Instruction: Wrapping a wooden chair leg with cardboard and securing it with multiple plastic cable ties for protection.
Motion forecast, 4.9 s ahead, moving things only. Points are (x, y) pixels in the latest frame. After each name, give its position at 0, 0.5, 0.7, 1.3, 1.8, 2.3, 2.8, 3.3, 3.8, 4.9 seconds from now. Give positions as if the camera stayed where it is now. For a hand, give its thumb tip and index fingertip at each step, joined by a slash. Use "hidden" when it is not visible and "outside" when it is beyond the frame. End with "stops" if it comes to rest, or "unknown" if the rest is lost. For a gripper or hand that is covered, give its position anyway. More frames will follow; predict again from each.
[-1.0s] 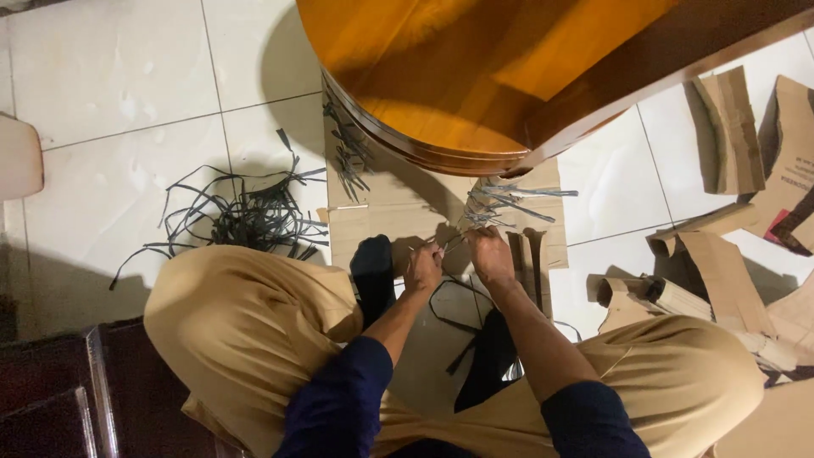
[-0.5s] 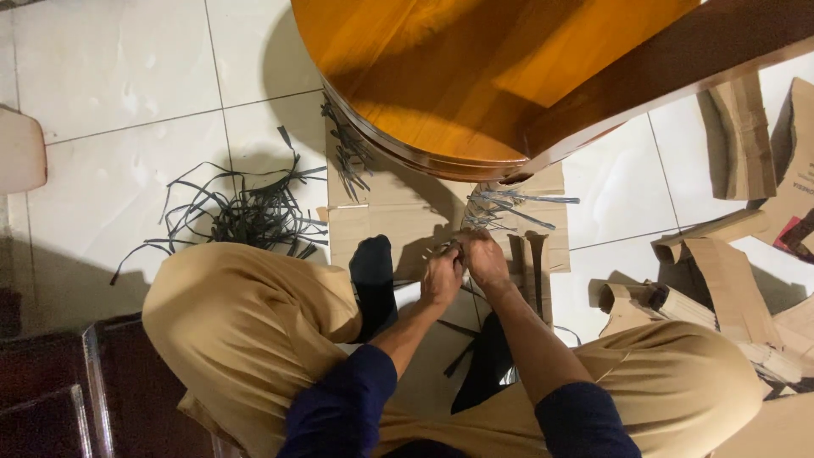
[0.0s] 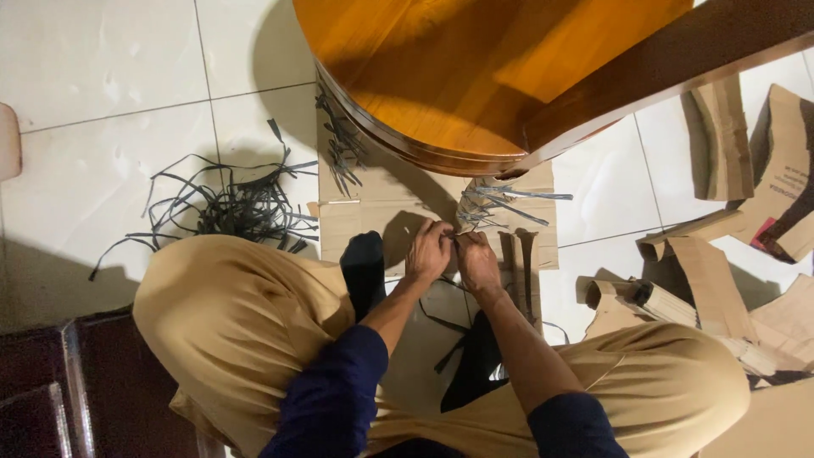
left hand: (446, 237)/(449, 232) (450, 236)/(454, 229) (450, 239)/(451, 235) (449, 243)/(456, 230) (460, 235)/(451, 241) (450, 237)/(449, 224) (431, 225)/(436, 233) (457, 236)/(454, 236) (450, 235)/(452, 240) (455, 231)/(454, 231)
right hand: (457, 250)/(456, 245) (457, 242)/(455, 245) (460, 235)/(460, 239) (457, 246)/(456, 242) (456, 245)/(456, 241) (488, 235)/(490, 242) (499, 231)/(499, 236) (488, 232)/(495, 235) (482, 243)/(483, 245) (448, 247)/(447, 255)

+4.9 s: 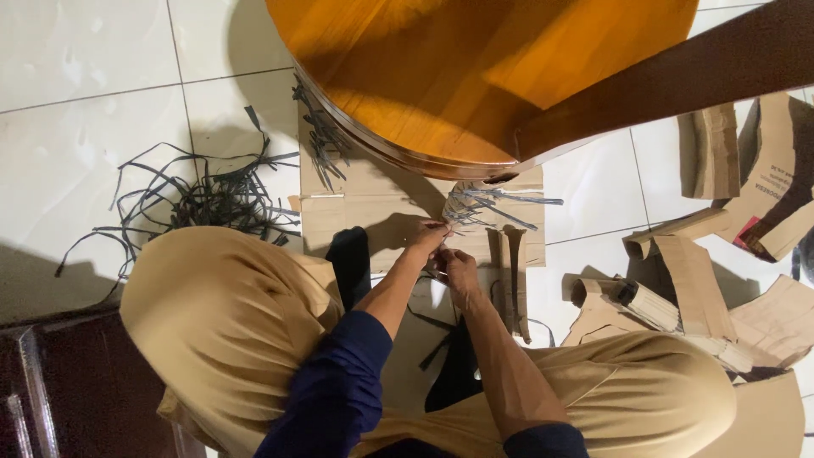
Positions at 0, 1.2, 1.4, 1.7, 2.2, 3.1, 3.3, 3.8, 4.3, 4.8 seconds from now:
black plastic tie strip: (445, 242) (451, 232) (452, 233) (454, 235) stops
right hand: (440, 244)/(438, 252) (457, 233)/(454, 238) (457, 233)/(457, 238) (454, 235)/(455, 238) (456, 236)/(457, 235) (462, 229)/(467, 233) (459, 235)/(466, 233) (456, 234)/(465, 232) (460, 229)/(464, 232) (476, 234)/(477, 236)

